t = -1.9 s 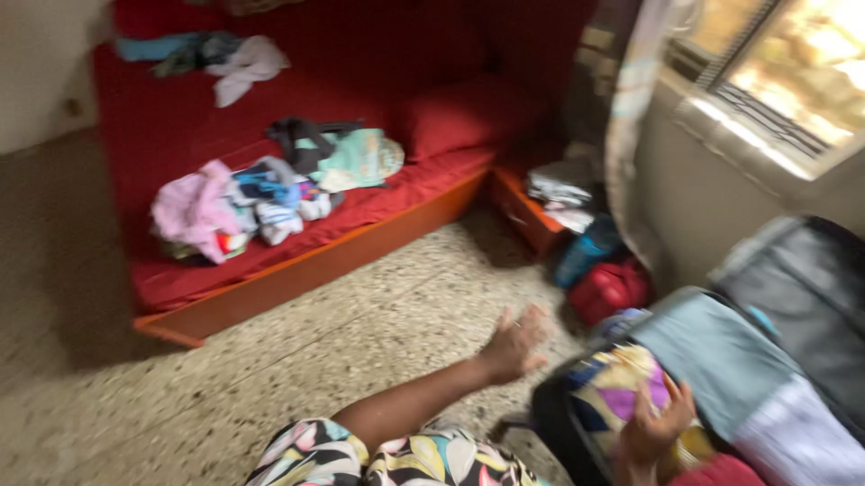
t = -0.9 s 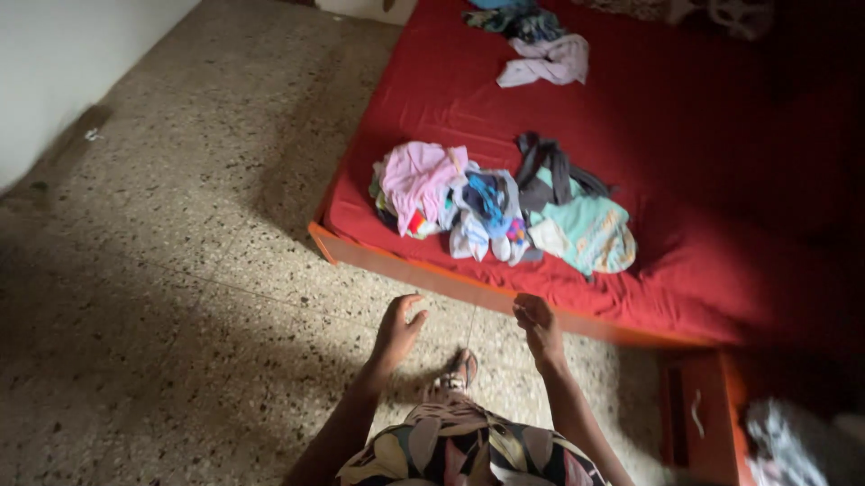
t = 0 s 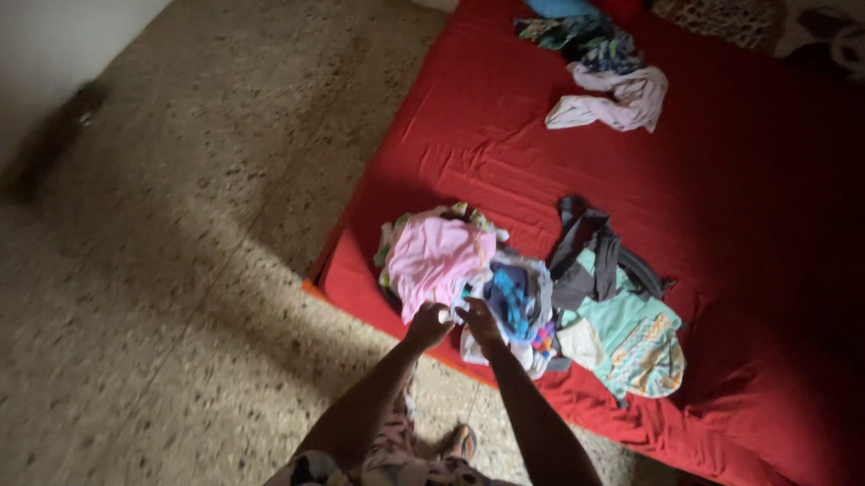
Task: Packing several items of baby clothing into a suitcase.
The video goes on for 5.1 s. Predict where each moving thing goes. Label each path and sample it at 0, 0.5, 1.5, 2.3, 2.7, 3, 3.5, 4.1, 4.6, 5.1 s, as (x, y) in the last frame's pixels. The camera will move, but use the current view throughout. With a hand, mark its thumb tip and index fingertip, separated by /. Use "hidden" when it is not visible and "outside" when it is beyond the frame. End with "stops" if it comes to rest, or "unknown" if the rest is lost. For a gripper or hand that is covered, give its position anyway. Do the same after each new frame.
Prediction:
pink baby top: (439, 261) (442, 247) (498, 229) (518, 274) (506, 264) (498, 274) (503, 271) (499, 279) stops
left hand: (455, 324)/(449, 306) (431, 286)/(423, 272) (494, 204)/(510, 203) (516, 237)/(521, 226) (513, 239)/(516, 227) (513, 243)/(516, 230) (500, 247)/(513, 238) (508, 234)/(522, 248) (518, 260)/(517, 270) (514, 249)/(517, 259)
right hand: (457, 309)/(463, 297) (449, 265)/(447, 264) (508, 261)/(540, 249) (537, 258)/(545, 250) (551, 237)/(542, 240) (530, 246)/(539, 239) (521, 254)/(539, 247) (527, 253)/(512, 248) (543, 247)/(540, 242) (548, 251)/(550, 247)

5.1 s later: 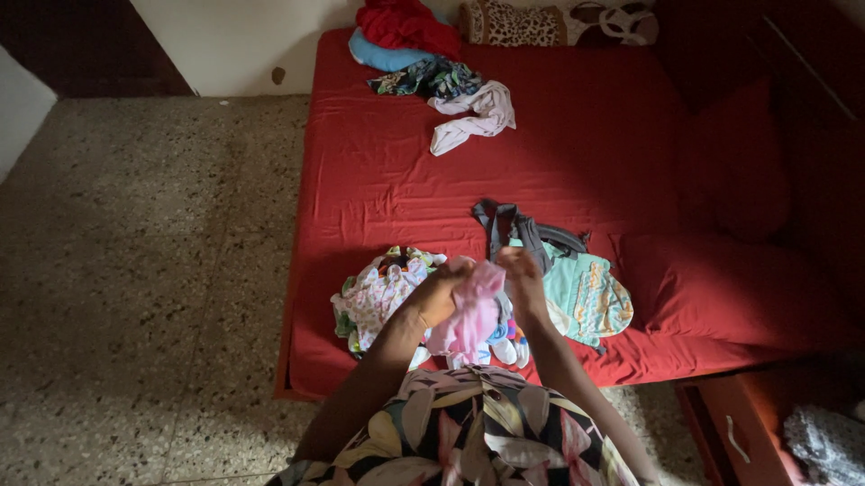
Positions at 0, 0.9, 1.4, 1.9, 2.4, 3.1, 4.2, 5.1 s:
pink baby top: (470, 308) (465, 273) (465, 276) (452, 274) (477, 286) (468, 300) (448, 248) (474, 252)
left hand: (469, 271)/(475, 280) (443, 261)/(442, 245) (459, 252)/(465, 228) (436, 238)/(438, 228) (464, 261)/(463, 246) (474, 276)/(464, 255) (389, 220)/(413, 215) (416, 216)/(406, 205)
right hand: (497, 259)/(496, 255) (497, 247)/(498, 235) (479, 260)/(498, 223) (475, 252)/(472, 244) (486, 245)/(488, 241) (478, 259)/(483, 254) (539, 215)/(550, 218) (532, 199)/(537, 183)

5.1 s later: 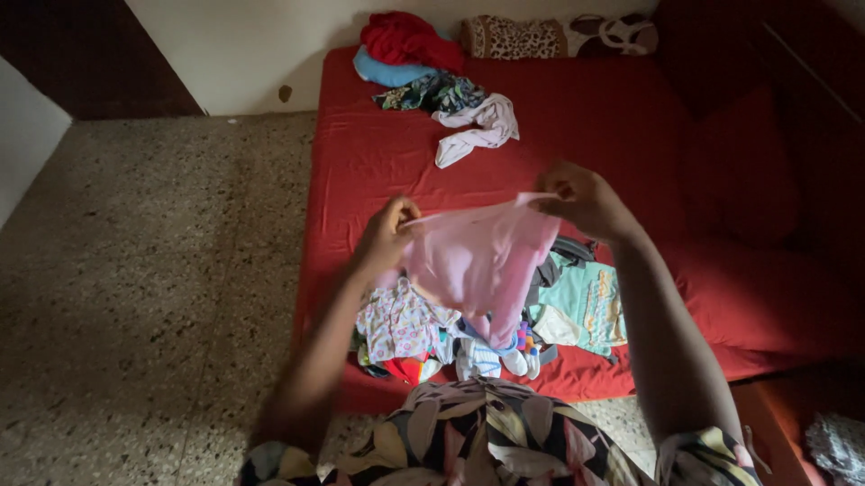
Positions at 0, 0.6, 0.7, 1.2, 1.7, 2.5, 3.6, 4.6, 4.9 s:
pink baby top: (480, 259) (472, 242) (471, 243) (464, 246) (472, 250) (456, 250) (525, 356) outside outside
left hand: (421, 224)/(411, 214) (425, 240)/(431, 210) (419, 234)/(428, 209) (424, 222)/(410, 214) (422, 201)/(407, 193) (459, 226)/(466, 205) (530, 337)/(542, 328) outside outside
right hand: (536, 205)/(541, 189) (566, 192)/(564, 184) (565, 190)/(561, 180) (549, 200)/(550, 186) (531, 209)/(538, 198) (470, 224)/(484, 160) (563, 266)/(591, 257) outside outside

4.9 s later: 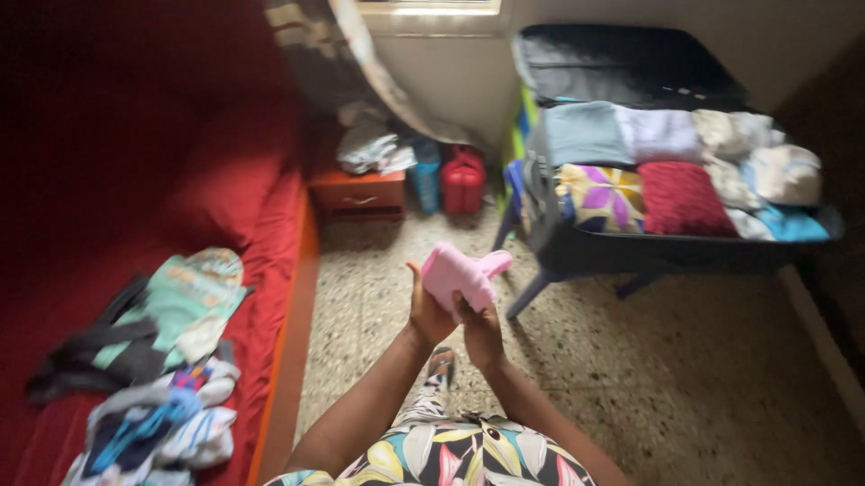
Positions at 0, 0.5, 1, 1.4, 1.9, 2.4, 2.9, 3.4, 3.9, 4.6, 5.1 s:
pink baby top: (459, 278) (573, 235) (661, 212) (694, 182) (771, 128) (751, 111) (723, 124) (725, 125) (722, 124) (741, 131) (741, 131)
left hand: (407, 261)/(465, 255) (561, 226)/(572, 224) (648, 207)/(655, 204) (688, 163)/(686, 165) (752, 115)/(733, 118) (736, 114)/(736, 90) (723, 138)/(704, 109) (722, 138)/(714, 106) (732, 146)/(714, 117) (722, 132)/(715, 107) (619, 180)/(600, 160)
right hand: (460, 293)/(459, 276) (596, 232)/(578, 224) (695, 208)/(674, 210) (719, 190)/(713, 188) (798, 131)/(803, 129) (759, 118)/(767, 103) (709, 147)/(721, 120) (711, 152)/(717, 124) (710, 149)/(716, 121) (713, 137)/(721, 114) (639, 157)/(645, 130)

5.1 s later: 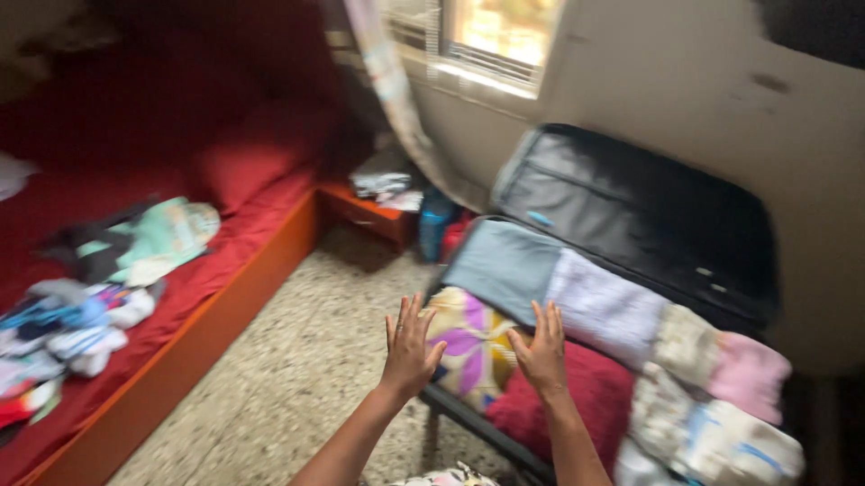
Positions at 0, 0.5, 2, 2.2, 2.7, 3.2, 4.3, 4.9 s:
white baby pants with pink dots: (13, 364) (13, 364) (13, 364) (13, 364) (13, 364) outside outside outside
left hand: (444, 347)/(433, 310) (184, 415)/(152, 398) outside outside outside outside outside outside
right hand: (509, 331)/(536, 302) (280, 332)/(299, 293) (19, 339)/(16, 325) (12, 353)/(8, 336) outside outside outside outside

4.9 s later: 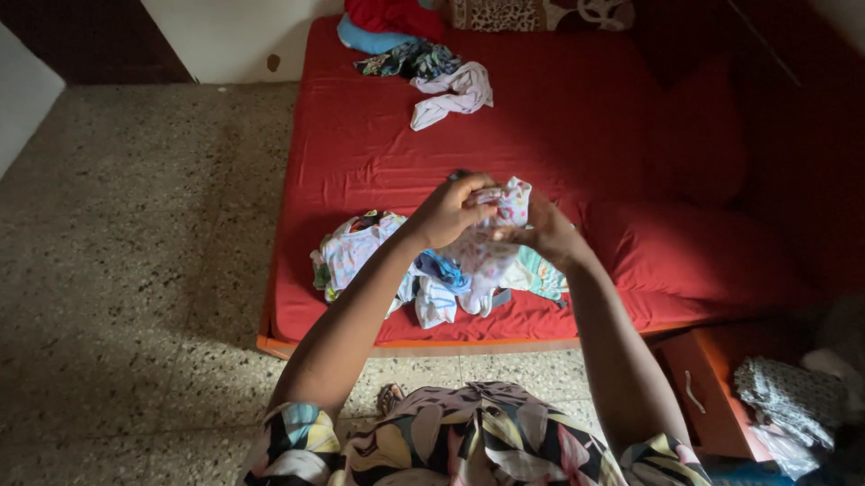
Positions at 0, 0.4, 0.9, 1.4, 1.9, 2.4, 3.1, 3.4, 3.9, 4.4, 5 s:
white baby pants with pink dots: (495, 236) (557, 275) (565, 269) (532, 313) (507, 298) (499, 287) (619, 440) outside outside outside outside
left hand: (494, 211)/(495, 195) (509, 253)/(507, 246) (528, 263)/(556, 264) (533, 288)/(540, 286) (470, 262)/(470, 256) (482, 285)/(498, 259) (585, 446)/(604, 456) outside outside outside outside
right hand: (501, 230)/(504, 193) (568, 244)/(556, 232) (610, 217)/(594, 212) (573, 267)/(536, 260) (504, 269)/(503, 264) (515, 284)/(503, 279) (603, 452)/(659, 453) outside outside outside outside

